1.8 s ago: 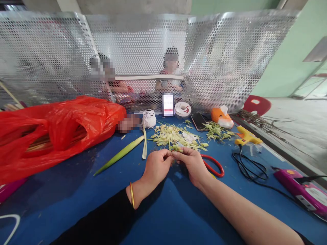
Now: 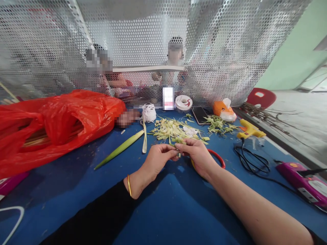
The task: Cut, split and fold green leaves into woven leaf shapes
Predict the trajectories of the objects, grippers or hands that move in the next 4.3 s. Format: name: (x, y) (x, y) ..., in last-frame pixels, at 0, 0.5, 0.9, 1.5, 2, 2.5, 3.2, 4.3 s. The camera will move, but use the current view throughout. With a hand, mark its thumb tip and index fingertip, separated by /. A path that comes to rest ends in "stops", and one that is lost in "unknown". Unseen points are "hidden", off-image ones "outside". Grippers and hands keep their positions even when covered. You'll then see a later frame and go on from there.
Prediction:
left hand: (180, 151)/(179, 153) (175, 151)/(176, 156) (177, 152)/(179, 154) (175, 153)/(177, 154) (177, 153)/(179, 152) (176, 143)/(177, 150) (180, 152)/(178, 153) (174, 145)/(172, 148)
right hand: (175, 145)/(179, 149) (173, 147)/(177, 150) (174, 145)/(179, 149) (173, 146)/(179, 150) (175, 144)/(181, 149) (177, 143)/(184, 147) (177, 143)/(183, 147) (179, 140)/(183, 142)

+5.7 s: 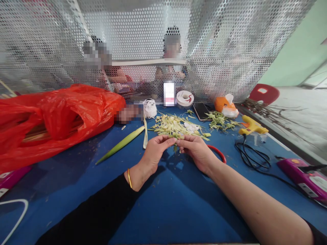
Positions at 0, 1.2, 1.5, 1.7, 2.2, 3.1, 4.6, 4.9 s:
small woven leaf shape: (177, 139) (172, 141) (167, 140) (143, 66) hidden hidden hidden hidden
large pointed green leaf: (122, 144) (122, 144) (122, 144) (122, 144) (122, 144) (122, 144) (164, 133) (156, 138)
left hand: (177, 139)/(176, 140) (172, 137)/(170, 137) (147, 126)/(158, 135) (159, 129)/(161, 139) (162, 132)/(162, 140) (173, 148)/(173, 153) (167, 135)/(164, 145) (169, 136)/(167, 140)
right hand: (176, 141)/(179, 145) (169, 145)/(170, 148) (168, 142)/(167, 143) (139, 66)/(128, 57) unknown

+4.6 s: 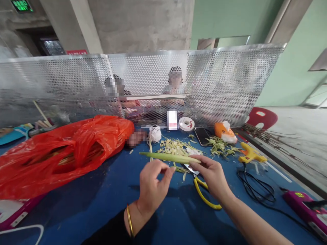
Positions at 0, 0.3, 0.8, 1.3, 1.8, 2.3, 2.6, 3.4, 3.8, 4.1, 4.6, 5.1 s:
large pointed green leaf: (170, 158) (162, 162) (165, 164) (170, 166) (178, 169) (186, 171) (184, 172) (177, 176) (178, 174) (175, 165) (170, 166) (174, 174)
crumpled white tissue: (193, 151) (193, 151) (193, 151) (193, 151) (193, 151) (193, 151) (193, 151) (193, 151) (193, 151) (193, 151) (192, 151) (186, 156)
left hand: (172, 166)/(170, 174) (174, 165)/(172, 167) (172, 164)/(172, 169) (177, 180)/(178, 173) (178, 186)/(178, 184) (174, 187)/(176, 187) (172, 174)/(172, 184) (172, 172)/(170, 181) (175, 175)/(175, 179) (165, 168)/(169, 172) (159, 170)/(161, 176) (162, 176)/(165, 183)
right hand: (190, 162)/(189, 159) (181, 170)/(180, 172) (182, 172)/(183, 180) (179, 170)/(182, 181) (176, 182)/(181, 172) (186, 172)/(188, 173) (183, 177)/(182, 177) (184, 182)/(179, 185) (182, 181)/(181, 186) (179, 184)/(174, 181) (190, 150)/(189, 145) (192, 158)/(188, 155)

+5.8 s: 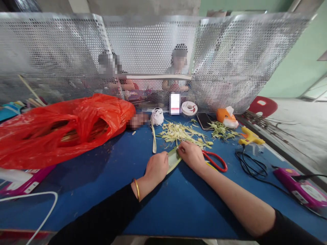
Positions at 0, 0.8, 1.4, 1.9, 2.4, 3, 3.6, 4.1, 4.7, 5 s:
large pointed green leaf: (173, 159) (175, 147) (175, 153) (179, 153) (178, 168) (175, 172) (172, 159) (167, 138) (182, 151) (177, 149)
crumpled white tissue: (180, 150) (174, 153) (188, 140) (210, 125) (175, 154) (176, 157) (196, 142) (209, 132) (212, 131) (213, 130)
left hand: (166, 155)/(169, 162) (161, 150)/(165, 149) (165, 152)/(169, 154) (165, 154)/(168, 159) (171, 158)/(170, 163) (169, 161)/(167, 163) (165, 152)/(166, 156) (154, 139)/(157, 140) (170, 155)/(174, 149) (168, 152)/(171, 149)
right hand: (180, 149)/(179, 151) (174, 155)/(173, 159) (187, 142)/(185, 146) (212, 128)/(209, 129) (175, 155)/(178, 158) (175, 160)/(169, 151) (180, 153)/(183, 153) (208, 128)/(206, 130) (186, 142)/(186, 147) (212, 127)/(210, 131)

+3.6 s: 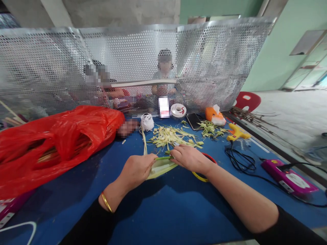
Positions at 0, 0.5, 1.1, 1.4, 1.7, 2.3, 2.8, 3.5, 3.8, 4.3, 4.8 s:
large pointed green leaf: (162, 166) (155, 144) (171, 157) (167, 155) (163, 158) (184, 156) (161, 180) (157, 178) (158, 178) (152, 171) (146, 168)
scissors with red and yellow handles: (204, 160) (204, 160) (204, 160) (204, 160) (204, 160) (204, 160) (204, 160) (204, 160) (204, 160) (191, 159) (190, 155)
crumpled white tissue: (184, 146) (196, 134) (199, 132) (200, 132) (199, 133) (197, 136) (195, 138) stops
left hand: (154, 161)/(156, 163) (142, 148)/(145, 148) (159, 162)/(164, 155) (157, 159)/(161, 156) (158, 160)/(162, 154) (158, 165)/(164, 149) (166, 170)/(166, 164) (164, 168)/(160, 163) (162, 165)/(161, 161) (154, 159)/(157, 153) (151, 156)/(153, 150)
right hand: (170, 159)/(173, 158) (195, 130)/(193, 132) (174, 147)/(175, 152) (199, 128)/(198, 132) (175, 154)/(169, 146) (189, 154)/(189, 147) (170, 156)/(169, 158) (169, 161)/(173, 161) (170, 161)/(176, 163) (205, 167)/(194, 153) (189, 162)/(184, 148)

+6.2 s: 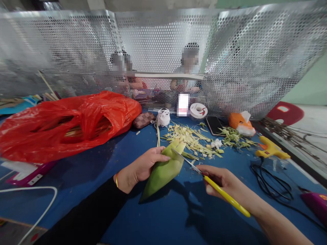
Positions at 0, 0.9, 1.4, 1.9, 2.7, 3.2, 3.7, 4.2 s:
large pointed green leaf: (164, 171) (166, 176) (166, 173) (167, 174) (167, 179) (161, 168) (157, 163) (160, 169)
scissors with red and yellow handles: (206, 178) (206, 181) (205, 181) (203, 182) (203, 182) (215, 158) (213, 161) (212, 158)
left hand: (171, 161)/(173, 156) (174, 167)/(178, 160) (173, 154)/(169, 154) (175, 156)/(170, 156) (178, 160)/(175, 158) (167, 147)/(168, 148) (160, 142)/(164, 144) (167, 148)/(165, 148)
right hand: (200, 191)/(192, 174) (199, 194)/(192, 179) (198, 191)/(196, 184) (192, 187)/(193, 186) (192, 185)/(192, 188) (213, 163)/(212, 150) (212, 163)/(209, 154) (212, 163)/(209, 152)

